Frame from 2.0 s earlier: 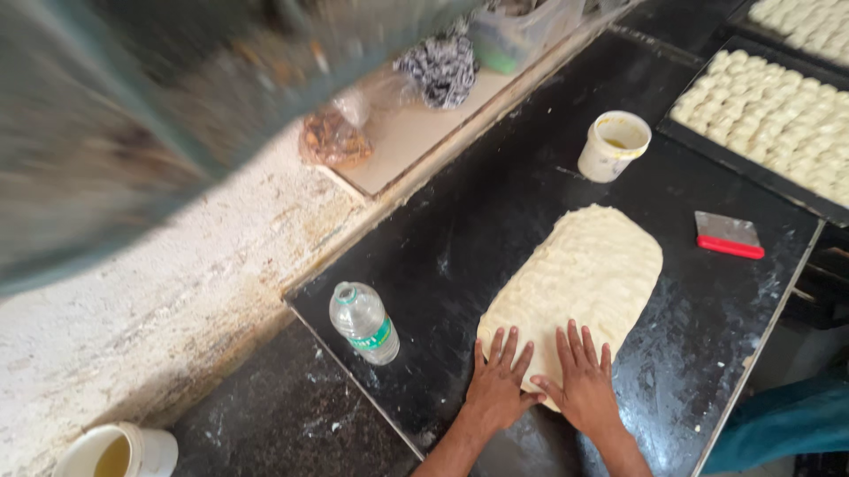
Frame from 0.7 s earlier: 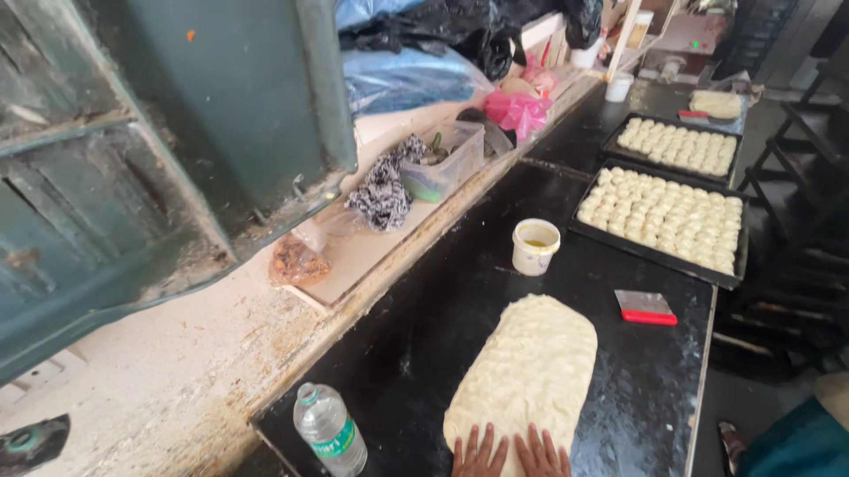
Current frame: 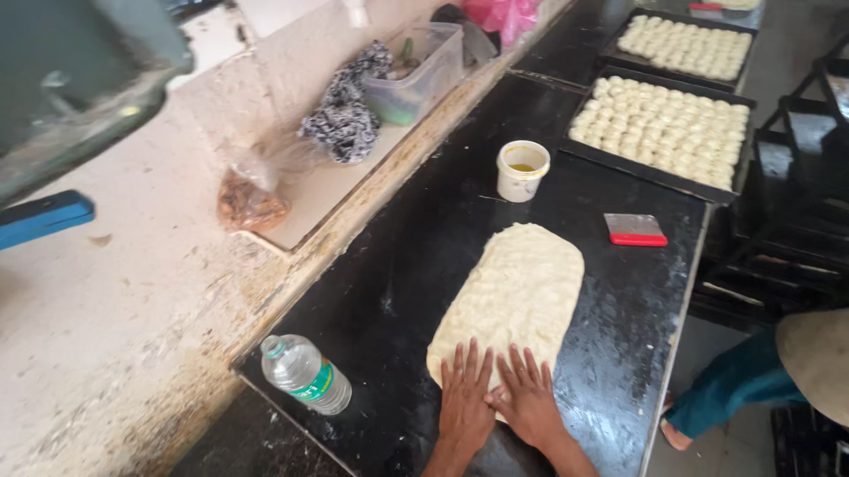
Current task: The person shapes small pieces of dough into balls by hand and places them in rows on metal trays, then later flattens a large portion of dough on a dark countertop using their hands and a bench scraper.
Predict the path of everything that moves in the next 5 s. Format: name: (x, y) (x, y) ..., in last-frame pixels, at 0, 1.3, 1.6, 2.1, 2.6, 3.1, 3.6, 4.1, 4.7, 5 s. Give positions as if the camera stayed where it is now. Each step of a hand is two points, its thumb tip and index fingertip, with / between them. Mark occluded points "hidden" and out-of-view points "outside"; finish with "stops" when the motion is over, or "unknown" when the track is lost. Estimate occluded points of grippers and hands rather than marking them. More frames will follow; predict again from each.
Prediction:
left hand: (500, 386)/(488, 348) (493, 400)/(483, 364) (492, 390)/(479, 354) (494, 396)/(485, 357) (496, 407)/(486, 366) (496, 405)/(487, 366) (497, 405)/(488, 364) (501, 408)/(487, 365) (513, 420)/(506, 373) (526, 435)/(514, 383)
right hand: (485, 400)/(503, 353) (486, 394)/(515, 352) (484, 395)/(513, 350) (485, 386)/(510, 344) (486, 393)/(509, 355) (485, 387)/(511, 356) (486, 386)/(514, 353) (489, 387)/(516, 349) (500, 417)/(518, 368) (504, 415)/(519, 363)

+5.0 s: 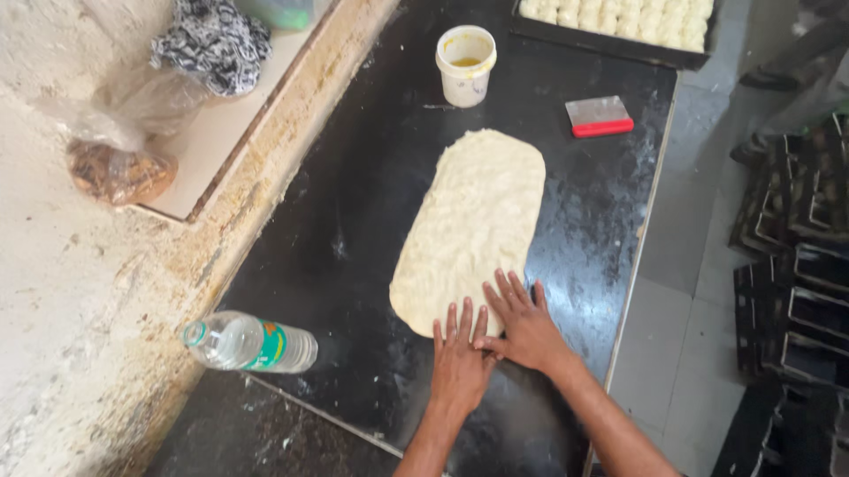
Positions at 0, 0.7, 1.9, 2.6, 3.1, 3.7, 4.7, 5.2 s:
metal bench scraper with red handle: (598, 117) (598, 117) (550, 131) (554, 146) stops
left hand: (500, 355)/(482, 308) (517, 354)/(485, 313) (489, 330)/(454, 342) (581, 316)/(558, 324) (525, 303)/(503, 267) (459, 244)/(436, 236) (514, 302)/(466, 309) (441, 241)/(404, 234)
right hand: (476, 339)/(487, 285) (596, 403)/(605, 360) (554, 144)/(555, 131) (455, 164)/(437, 160) (417, 87)/(416, 108) (483, 232)/(444, 229) (513, 305)/(466, 284) (454, 247)/(416, 226)

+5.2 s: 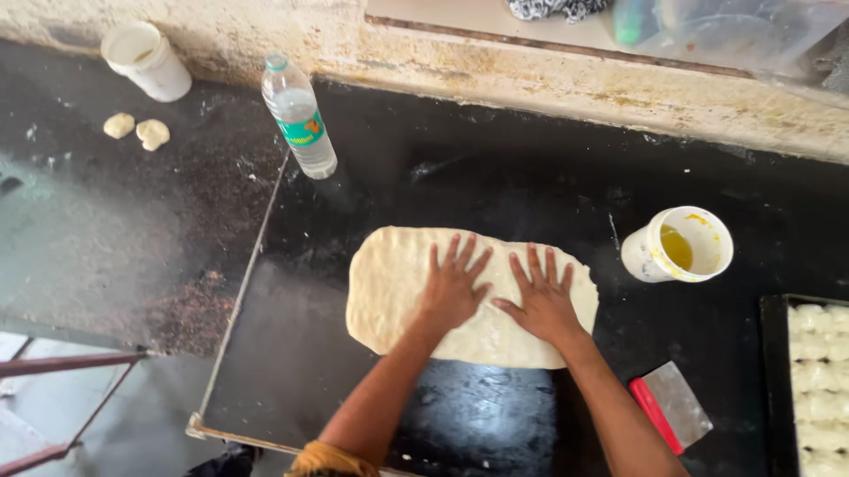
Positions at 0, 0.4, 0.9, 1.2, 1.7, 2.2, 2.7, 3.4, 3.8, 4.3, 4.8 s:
left hand: (495, 292)/(492, 251) (430, 318)/(409, 277) (432, 374)/(420, 324) (424, 387)/(412, 338) (406, 386)/(391, 338) (421, 348)/(401, 306) (453, 372)/(424, 329) (443, 360)/(418, 315) (445, 354)/(420, 311) (483, 406)/(469, 354) (478, 407)/(465, 354)
right hand: (498, 310)/(516, 264) (479, 355)/(490, 301) (521, 350)/(539, 305) (438, 287)/(464, 249) (368, 309)/(379, 274) (453, 304)/(477, 270) (506, 366)/(525, 318) (506, 373)/(532, 322) (509, 372)/(538, 322) (475, 430)/(482, 362) (647, 444)/(667, 396)

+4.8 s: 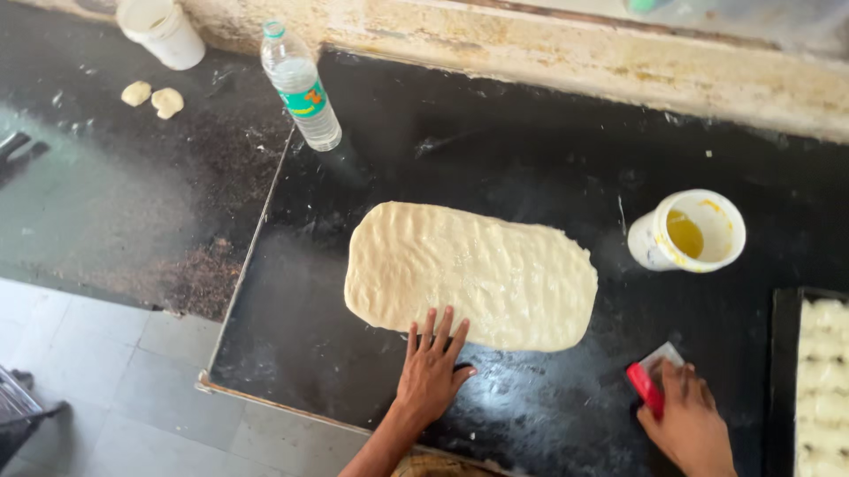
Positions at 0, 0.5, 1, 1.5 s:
metal bench scraper with red handle: (657, 376) (627, 263) (622, 220) (641, 290)
left hand: (475, 370)/(463, 320) (464, 388)/(464, 340) (433, 385)/(438, 356) (470, 409)/(477, 384)
right hand: (642, 407)/(666, 362) (636, 266)/(664, 251) (624, 225)/(648, 209) (639, 292)/(668, 279)

